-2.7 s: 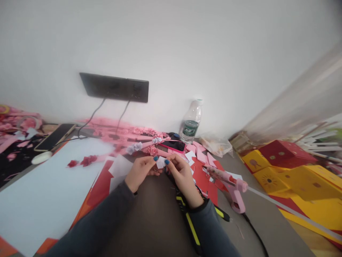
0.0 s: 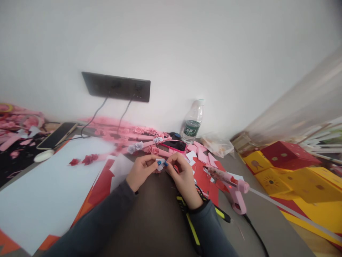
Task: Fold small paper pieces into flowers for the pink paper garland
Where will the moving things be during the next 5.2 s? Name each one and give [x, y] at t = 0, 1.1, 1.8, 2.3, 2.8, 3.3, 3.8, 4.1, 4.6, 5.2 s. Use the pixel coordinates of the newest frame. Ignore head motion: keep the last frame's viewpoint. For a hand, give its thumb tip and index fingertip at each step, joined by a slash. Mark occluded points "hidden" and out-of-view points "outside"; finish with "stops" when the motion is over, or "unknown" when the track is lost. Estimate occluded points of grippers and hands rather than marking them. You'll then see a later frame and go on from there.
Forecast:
left hand: [164, 162]/[165, 160] [163, 163]/[165, 161] [160, 161]/[160, 159] [160, 164]/[162, 164] [160, 163]/[161, 159] [161, 163]/[162, 161] [162, 164]/[163, 161] [163, 164]/[161, 160] [163, 164]/[158, 159] [157, 154]/[157, 157]

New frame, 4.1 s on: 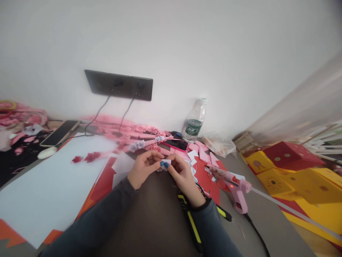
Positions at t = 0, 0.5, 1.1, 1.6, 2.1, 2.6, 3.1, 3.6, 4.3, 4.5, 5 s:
left hand: [165, 162]/[163, 158] [165, 162]/[159, 157] [159, 152]/[158, 156] [164, 164]/[161, 163] [163, 161]/[159, 156] [166, 162]/[167, 156] [164, 159]/[164, 154] [165, 161]/[161, 159] [166, 162]/[165, 162] [166, 163]/[165, 164] [167, 170]/[161, 173]
right hand: [165, 162]/[166, 165] [164, 163]/[164, 168] [163, 163]/[165, 166] [166, 160]/[165, 166] [168, 161]/[166, 162] [169, 162]/[167, 163] [166, 164]/[164, 166] [168, 160]/[169, 161] [168, 160]/[168, 163] [170, 162]/[168, 164] [172, 170]/[169, 169]

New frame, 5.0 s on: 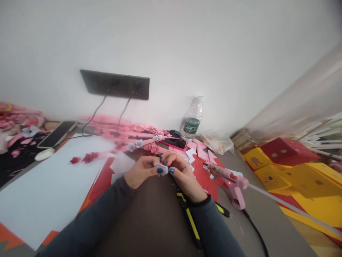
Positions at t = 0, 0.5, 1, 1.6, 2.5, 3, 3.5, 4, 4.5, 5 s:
small pale blue paper piece: [161, 168] [162, 170] [162, 164] [162, 161] [162, 162] [164, 162] [162, 161] stops
left hand: [164, 169]/[159, 171] [164, 172]/[159, 173] [166, 167]/[162, 168] [161, 160]/[161, 155] [161, 160]/[159, 158] [165, 163]/[162, 159] [165, 162]/[161, 163] [163, 158]/[160, 160] [164, 160]/[164, 153] [164, 159]/[166, 154]
right hand: [170, 169]/[167, 168] [169, 171]/[166, 169] [169, 164]/[165, 163] [164, 161]/[165, 156] [165, 160]/[166, 161] [164, 159]/[167, 159] [165, 159]/[165, 159] [166, 159]/[163, 155] [169, 158]/[165, 155] [169, 158]/[165, 154]

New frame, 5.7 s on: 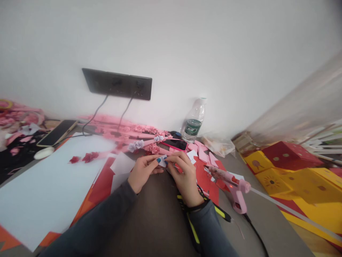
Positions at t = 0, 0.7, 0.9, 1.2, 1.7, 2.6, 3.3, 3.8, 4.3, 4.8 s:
left hand: [163, 158]/[165, 156] [163, 159]/[163, 159] [162, 157]/[161, 158] [163, 160]/[164, 159] [164, 159]/[162, 160] [161, 162]/[162, 162] [167, 163]/[159, 158] [164, 163]/[155, 160] [163, 166]/[157, 161] [167, 166]/[160, 157]
right hand: [169, 160]/[165, 162] [164, 164]/[161, 166] [162, 166]/[160, 168] [166, 160]/[168, 164] [165, 160]/[165, 165] [166, 160]/[167, 167] [166, 161]/[168, 167] [168, 160]/[169, 163] [165, 161]/[165, 165] [164, 162]/[166, 164]

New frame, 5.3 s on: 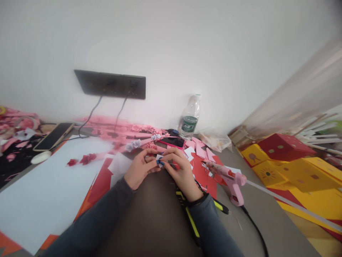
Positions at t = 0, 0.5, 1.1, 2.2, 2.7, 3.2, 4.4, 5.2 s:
left hand: [162, 160]/[157, 154] [162, 161]/[157, 155] [161, 160]/[158, 156] [160, 159]/[153, 160] [159, 159]/[158, 159] [161, 160]/[155, 157] [158, 156]/[156, 157] [159, 159]/[160, 157]

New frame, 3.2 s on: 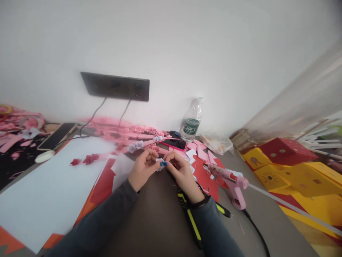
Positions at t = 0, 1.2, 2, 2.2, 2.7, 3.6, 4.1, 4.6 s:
left hand: [163, 162]/[157, 158] [161, 157]/[159, 158] [162, 160]/[162, 158] [162, 162]/[164, 159] [161, 163]/[164, 164] [161, 163]/[164, 164] [161, 163]/[163, 166] [160, 160]/[161, 160]
right hand: [165, 161]/[166, 164] [165, 160]/[166, 163] [167, 160]/[165, 161] [166, 160]/[166, 162] [164, 161]/[165, 162] [166, 160]/[165, 163] [167, 158]/[167, 162] [165, 160]/[159, 157]

